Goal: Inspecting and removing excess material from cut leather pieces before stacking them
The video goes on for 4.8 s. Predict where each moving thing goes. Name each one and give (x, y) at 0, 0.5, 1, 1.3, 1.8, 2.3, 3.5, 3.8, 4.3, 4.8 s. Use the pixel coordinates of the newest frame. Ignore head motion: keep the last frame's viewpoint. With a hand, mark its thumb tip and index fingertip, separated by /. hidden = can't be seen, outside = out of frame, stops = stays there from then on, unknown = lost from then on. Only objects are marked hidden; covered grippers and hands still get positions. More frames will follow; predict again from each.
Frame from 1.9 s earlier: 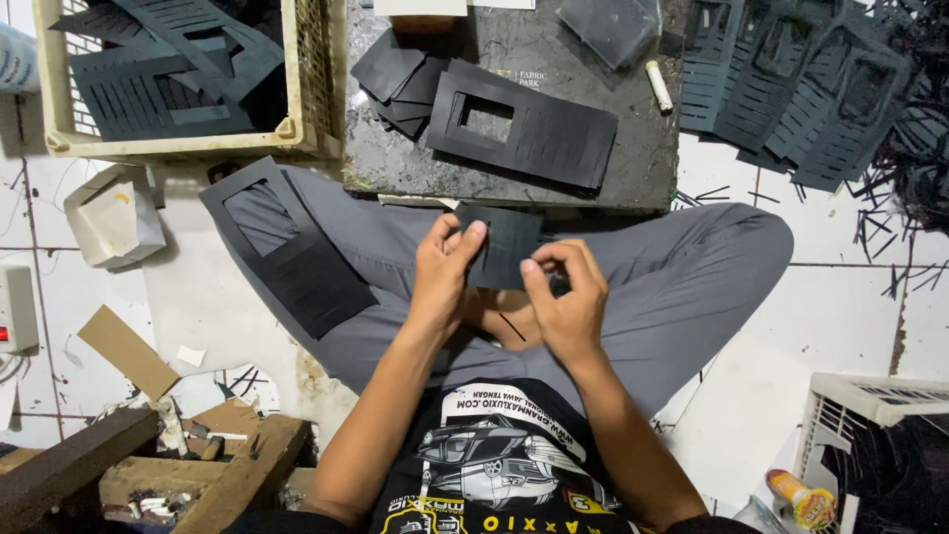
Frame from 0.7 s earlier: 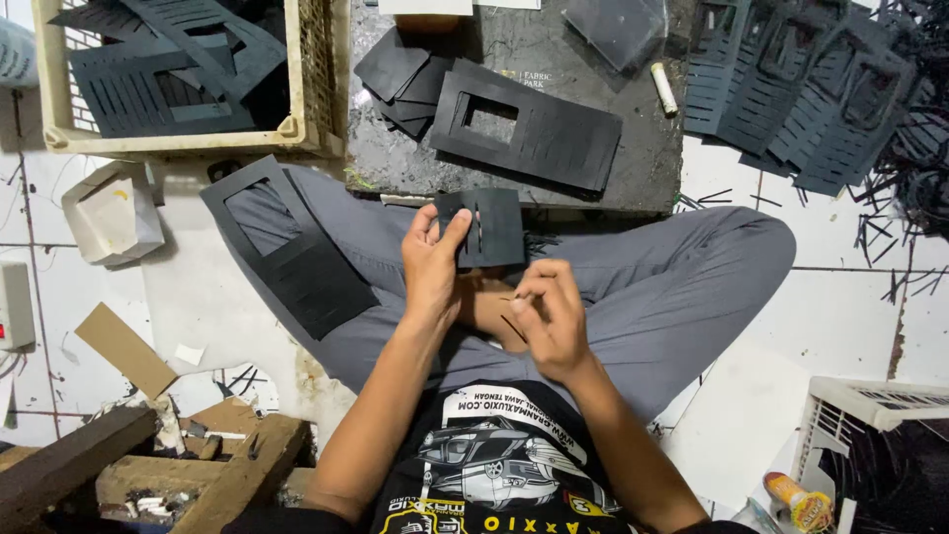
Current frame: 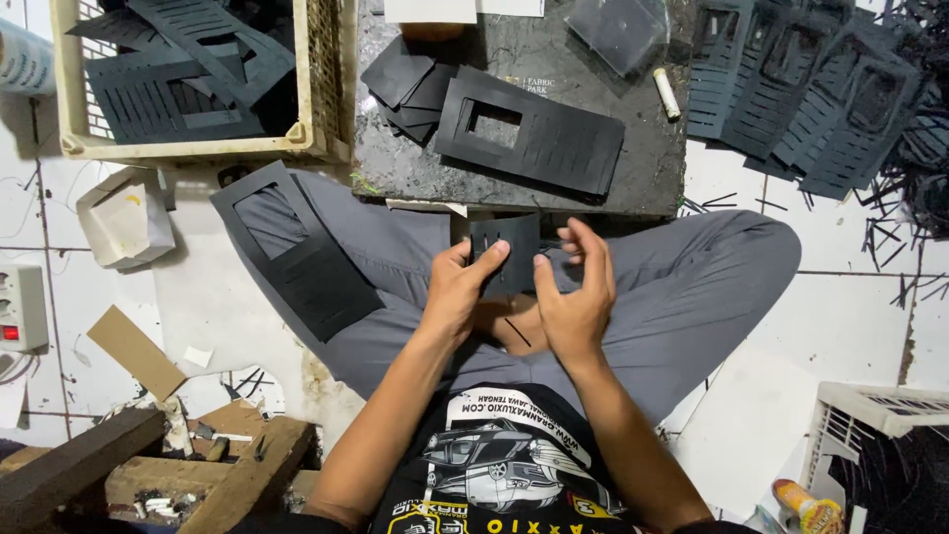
black slotted leather piece: (506, 252) (508, 251) (483, 237) (506, 257) (516, 257) (463, 231) (505, 251) (502, 247) (471, 235) (497, 240)
left hand: (507, 242)/(502, 254) (499, 239)/(497, 252) (464, 224)/(466, 232) (506, 251)/(499, 266) (517, 256)/(507, 279) (453, 219)/(458, 240) (510, 243)/(501, 262) (503, 245)/(496, 265) (470, 227)/(467, 246) (370, 235)/(410, 216)
right hand: (539, 258)/(570, 219) (521, 270)/(520, 271) (552, 267)/(548, 246) (530, 267)/(527, 264) (523, 264)/(526, 255) (556, 265)/(542, 280) (532, 254)/(535, 249) (522, 258)/(522, 263) (543, 260)/(527, 248) (586, 278)/(576, 267)

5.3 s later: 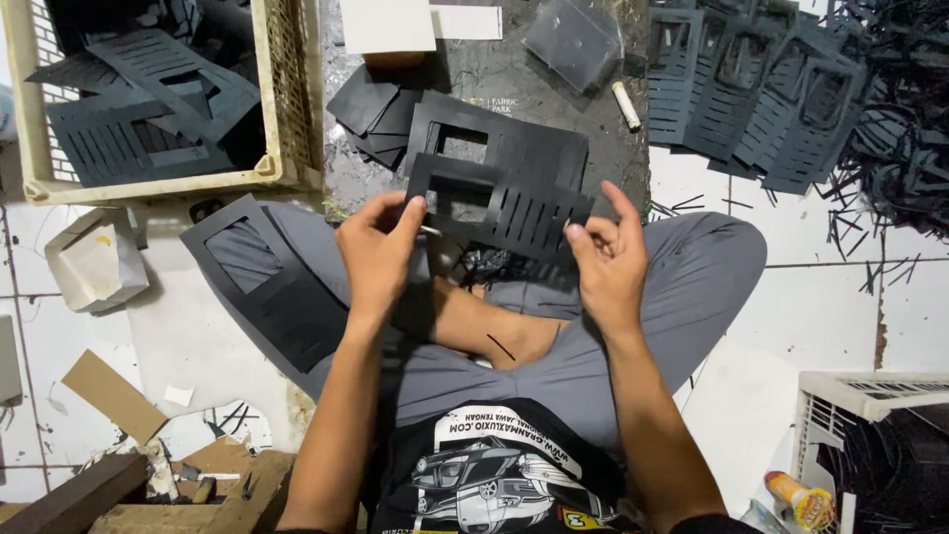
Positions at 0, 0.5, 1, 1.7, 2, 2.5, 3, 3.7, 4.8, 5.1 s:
black slotted leather piece: (497, 211) (505, 153) stops
black slotted leather piece: (268, 285) (268, 285) (265, 282) (400, 234) (494, 267) (478, 252) (475, 254) (450, 256) (457, 243) (440, 239)
left hand: (421, 204)/(417, 199) (376, 189)/(354, 161) (248, 303)/(220, 307) (441, 285)/(430, 281) (458, 267)/(432, 254) (487, 269)/(491, 287) (470, 251)/(503, 298) (417, 244)/(445, 276) (472, 260)/(481, 284) (428, 225)/(437, 258)
right hand: (577, 231)/(609, 189) (597, 173)/(613, 153) (354, 311)/(341, 290) (449, 302)/(447, 246) (518, 280)/(507, 270) (509, 272)/(537, 242) (497, 276)/(506, 260) (552, 272)/(547, 300) (483, 277)/(493, 283) (465, 342)/(475, 352)

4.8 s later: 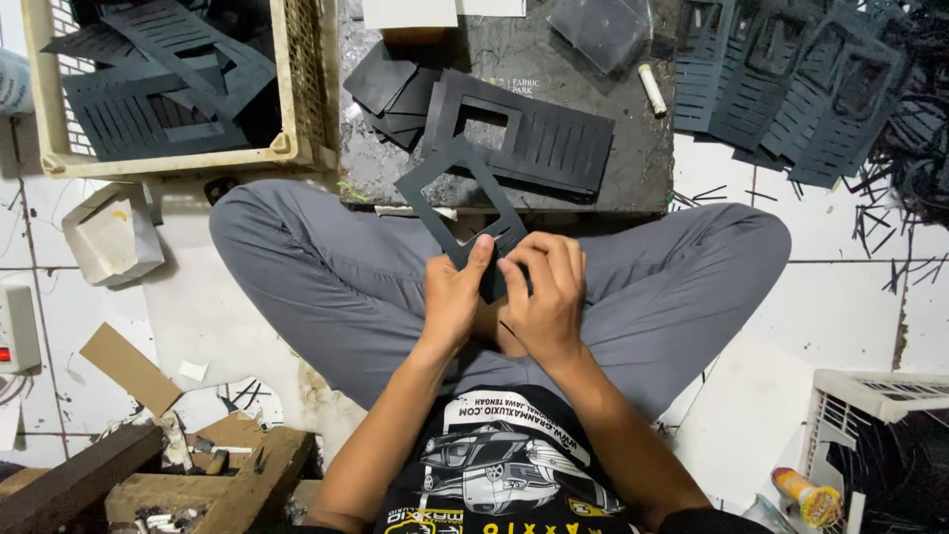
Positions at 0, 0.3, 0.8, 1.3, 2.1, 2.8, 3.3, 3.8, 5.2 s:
black slotted leather piece: (472, 223) (455, 219) (453, 219) (455, 227) (451, 229) (458, 215) (459, 216) (463, 220) (449, 218)
left hand: (485, 242)/(493, 266) (442, 205)/(450, 239) (470, 232)/(467, 236) (481, 244)/(474, 239) (459, 225)/(459, 228) (491, 243)/(486, 235) (499, 239)/(493, 244) (463, 239)/(458, 259) (482, 252)/(474, 257)
right hand: (497, 257)/(507, 264) (478, 321)/(486, 332) (546, 251)/(547, 227) (472, 293)/(472, 295) (544, 274)/(542, 288) (522, 247)/(540, 219) (504, 247)/(503, 233) (484, 286)/(483, 287) (482, 271)/(489, 264)

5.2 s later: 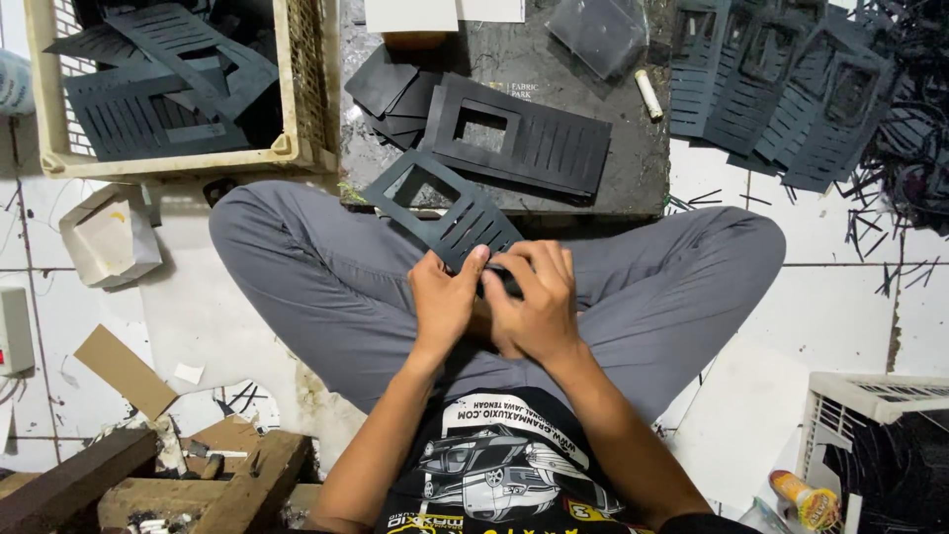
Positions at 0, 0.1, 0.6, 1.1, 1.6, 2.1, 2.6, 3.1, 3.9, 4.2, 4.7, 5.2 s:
black slotted leather piece: (449, 218) (449, 217) (424, 210) (446, 216) (445, 216) (450, 216) (469, 225) (460, 235) (428, 215) (411, 211) (471, 229) (526, 165)
left hand: (482, 252)/(473, 257) (478, 252)/(472, 257) (448, 225)/(445, 218) (481, 254)/(458, 229) (486, 259)/(465, 244) (491, 255)/(472, 250) (502, 262)/(498, 264) (510, 261)/(507, 267) (466, 239)/(467, 263) (448, 221)/(447, 234) (421, 263)/(453, 244) (444, 177)/(423, 163)
right hand: (482, 270)/(489, 263) (475, 276)/(483, 262) (500, 292)/(498, 301) (507, 252)/(505, 269) (489, 263)/(496, 243) (500, 263)/(519, 248) (512, 285)/(517, 286) (509, 292)/(509, 286) (485, 279)/(485, 287) (525, 256)/(520, 278) (535, 255)/(522, 244) (597, 196)/(587, 194)

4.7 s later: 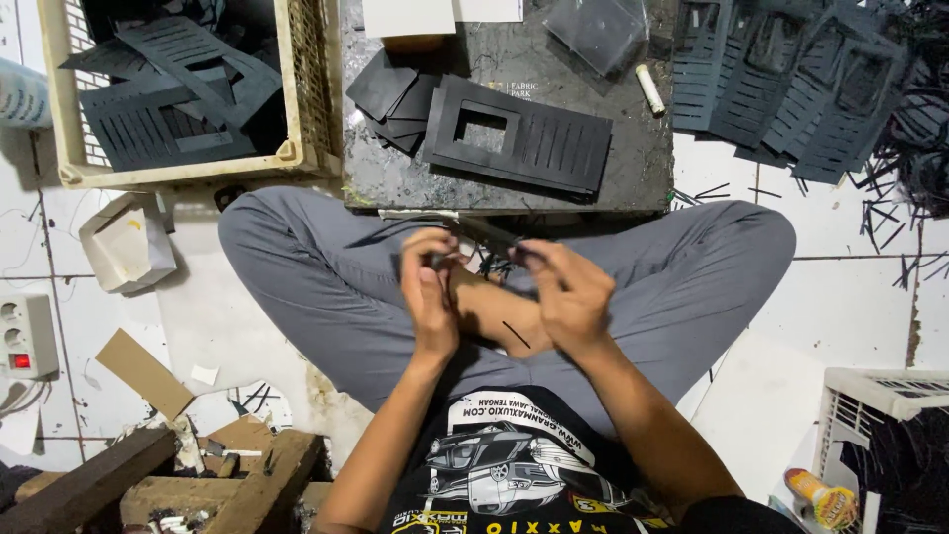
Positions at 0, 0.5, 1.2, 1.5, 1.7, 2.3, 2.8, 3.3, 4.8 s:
black slotted leather piece: (467, 231) (523, 167) (526, 152) (526, 149) (526, 147) hidden hidden hidden hidden
stack of black slotted leather pieces: (519, 138) (519, 138) (523, 155) (522, 153) (523, 150) (541, 156) stops
left hand: (417, 266)/(450, 247) (441, 181)/(421, 167) (458, 173)/(438, 147) (456, 167)/(439, 141) (453, 165)/(437, 139) (490, 186)/(455, 126) (497, 168)/(461, 125) (492, 157)/(473, 131) (481, 153)/(480, 133)
right hand: (531, 257)/(518, 246) (596, 197)/(586, 195) (563, 174)/(611, 161) (572, 154)/(582, 158) (564, 163)/(587, 153) (591, 185)/(612, 144) (595, 173)/(628, 126) (595, 175)/(636, 121) (605, 185)/(632, 140)

